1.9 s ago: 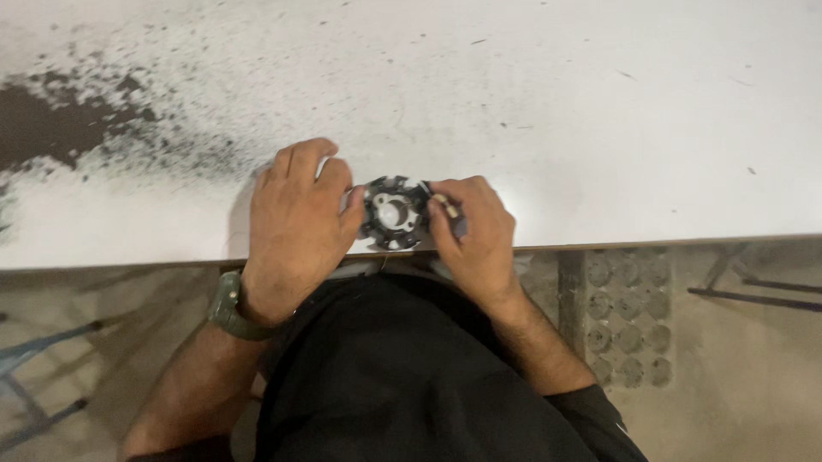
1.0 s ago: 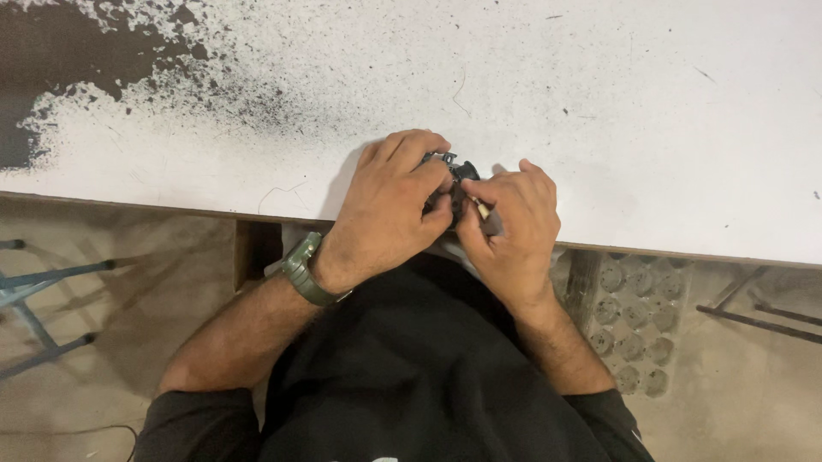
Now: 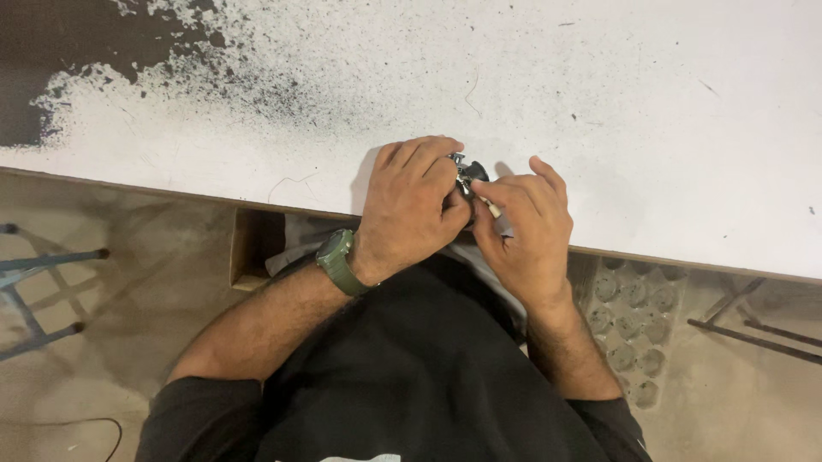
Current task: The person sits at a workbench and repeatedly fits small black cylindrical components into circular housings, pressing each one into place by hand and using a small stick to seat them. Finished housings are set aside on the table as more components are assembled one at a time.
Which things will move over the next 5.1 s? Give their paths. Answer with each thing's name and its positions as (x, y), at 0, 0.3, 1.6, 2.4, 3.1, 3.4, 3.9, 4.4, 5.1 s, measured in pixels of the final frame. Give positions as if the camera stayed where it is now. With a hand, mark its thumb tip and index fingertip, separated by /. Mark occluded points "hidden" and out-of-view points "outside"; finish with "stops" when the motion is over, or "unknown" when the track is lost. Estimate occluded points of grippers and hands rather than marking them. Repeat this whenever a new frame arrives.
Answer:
small blade tool with taped handle: (491, 207) (493, 212) (485, 212) (478, 211) (733, 164) (620, 163) (492, 193) (497, 199) (489, 207)
black circular housing with metal hub: hidden hidden hidden (188, 11) (216, 8) (372, 130) (456, 194) stops
left hand: (455, 191)/(450, 180) (453, 193)/(449, 181) (441, 187)/(443, 171) (420, 193)/(421, 177) (248, 46)/outside (388, 180)/(357, 37) (465, 200)/(438, 183) (458, 203)/(437, 189) (457, 201)/(448, 191)
right hand: (480, 199)/(478, 186) (480, 203)/(476, 189) (471, 203)/(474, 189) (474, 206)/(473, 192) (725, 183)/(755, 166) (628, 168)/(642, 159) (480, 190)/(491, 173) (486, 197)/(496, 182) (478, 204)/(482, 190)

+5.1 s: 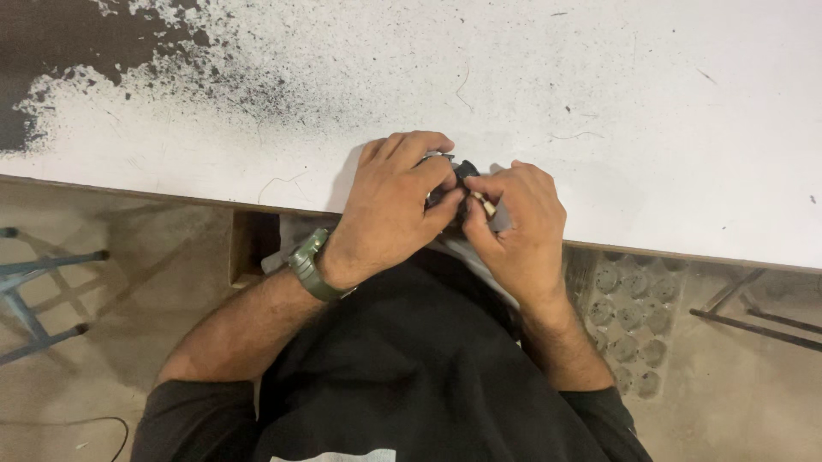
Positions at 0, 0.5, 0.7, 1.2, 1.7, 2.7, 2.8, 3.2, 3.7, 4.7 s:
small blade tool with taped handle: (484, 203) (486, 210) (486, 208) (486, 209) (488, 199) (483, 194) (482, 196) (484, 204) (479, 213) (764, 151)
left hand: (452, 197)/(443, 188) (446, 194)/(440, 184) (446, 195)/(441, 186) (449, 193)/(441, 186) (430, 176)/(429, 164) (439, 190)/(435, 161) (434, 185)/(434, 168) (437, 181)/(438, 163) (432, 197)/(435, 175) unknown
right hand: (473, 200)/(476, 185) (474, 202)/(473, 188) (475, 202)/(473, 187) (473, 202)/(470, 187) (473, 191)/(476, 179) (468, 186)/(472, 175) (467, 186)/(470, 174) (469, 193)/(470, 181) (465, 203)/(464, 194) (753, 180)/(775, 165)

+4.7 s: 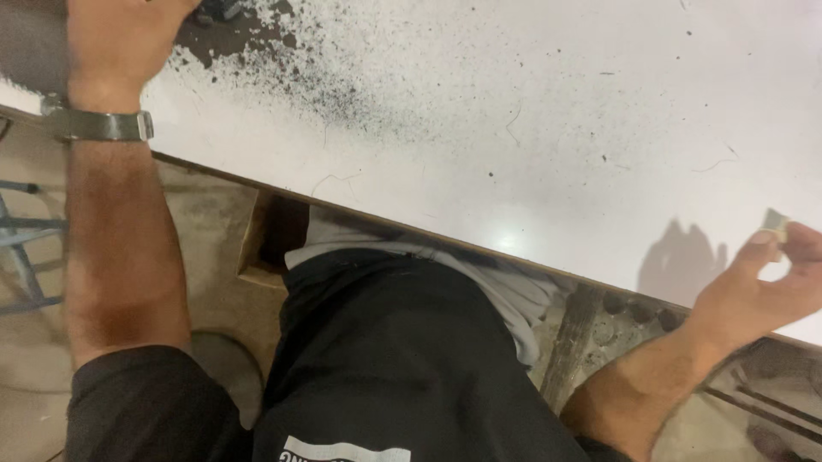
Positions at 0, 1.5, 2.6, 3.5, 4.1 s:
small blade tool with taped handle: (774, 227) (523, 224) (515, 236) (520, 237) (527, 227)
right hand: (761, 253)/(783, 241) (509, 217)/(519, 206) (503, 227)/(515, 215) (508, 225)/(514, 214) (514, 219)/(524, 207)

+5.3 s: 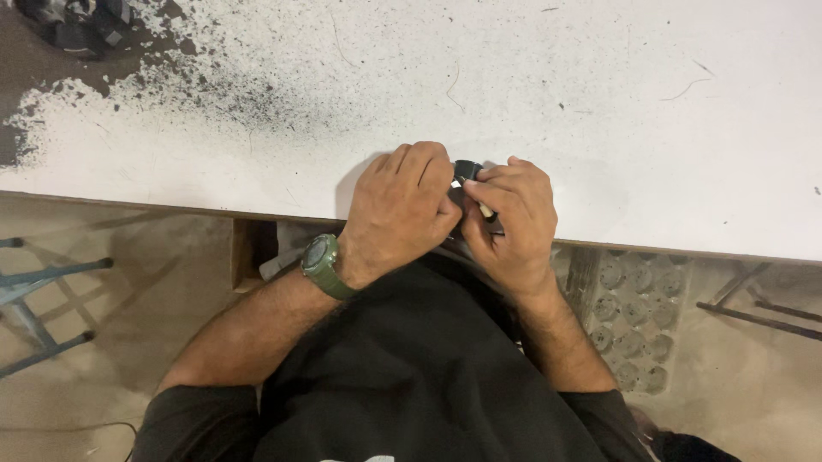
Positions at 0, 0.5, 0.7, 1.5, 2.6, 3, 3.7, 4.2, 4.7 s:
small blade tool with taped handle: (484, 209) (488, 209) (487, 210) (782, 155) (491, 193) (487, 194) (483, 203) (490, 207) (491, 206)
black circular housing with metal hub: (77, 18) (77, 18) (77, 18) (76, 14) (446, 187) (444, 185) (450, 185) stops
left hand: (441, 195)/(443, 170) (444, 196)/(444, 170) (442, 194)/(445, 170) (118, 33)/outside (460, 229)/(439, 141) (433, 169)/(419, 148) (442, 196)/(442, 182) (450, 187)/(446, 174) (452, 192)/(447, 180)
right hand: (469, 196)/(471, 186) (473, 195)/(477, 186) (471, 193)/(471, 185) (766, 177)/(800, 153) (480, 188)/(486, 173) (476, 193)/(483, 175) (471, 198)/(476, 182) stops

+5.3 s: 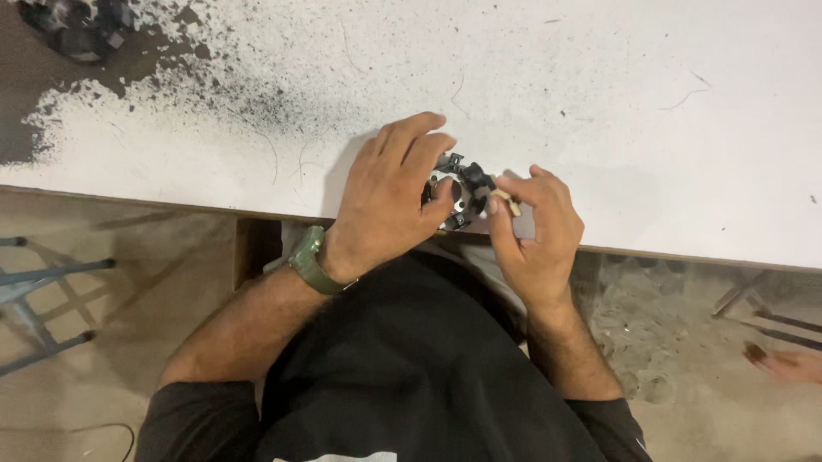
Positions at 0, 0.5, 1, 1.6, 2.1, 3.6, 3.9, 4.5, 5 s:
small blade tool with taped handle: (506, 199) (493, 190) (489, 207) (489, 213) (728, 159) (482, 195) (481, 211) stops
black circular housing with metal hub: (456, 193) (452, 197) (457, 195) (462, 196) (775, 91) hidden hidden hidden hidden
black circular housing with metal hub: (76, 22) (76, 22) (76, 22) (76, 22) hidden (445, 194) (446, 191) stops
left hand: (443, 185)/(441, 155) (448, 196)/(454, 178) (444, 185)/(445, 170) (446, 197)/(447, 181) unknown
right hand: (491, 194)/(497, 180) (482, 188)/(483, 172) (477, 200)/(476, 185) (478, 201)/(473, 191) (718, 178)/(737, 165) (473, 194)/(480, 179) (469, 204)/(475, 190) stops

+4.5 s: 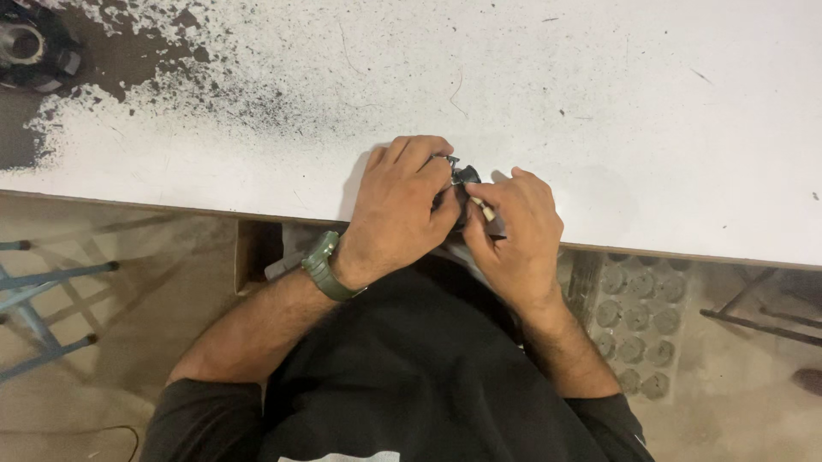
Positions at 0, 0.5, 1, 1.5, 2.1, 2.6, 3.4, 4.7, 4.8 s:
small blade tool with taped handle: (483, 208) (485, 213) (498, 197) (486, 195) (487, 192) (481, 209) (483, 210) (691, 139) (663, 140)
left hand: (449, 194)/(445, 181) (443, 193)/(442, 182) (424, 182)/(416, 161) (443, 186)/(439, 162) (433, 193)/(438, 179) (444, 181)/(444, 169) (439, 188)/(441, 172) unknown
right hand: (472, 204)/(474, 189) (471, 207)/(469, 190) (486, 192)/(492, 179) (474, 189)/(478, 174) (475, 187)/(478, 173) (466, 204)/(472, 191) (469, 204)/(471, 190) (689, 162)/(705, 143) (665, 159)/(676, 141)

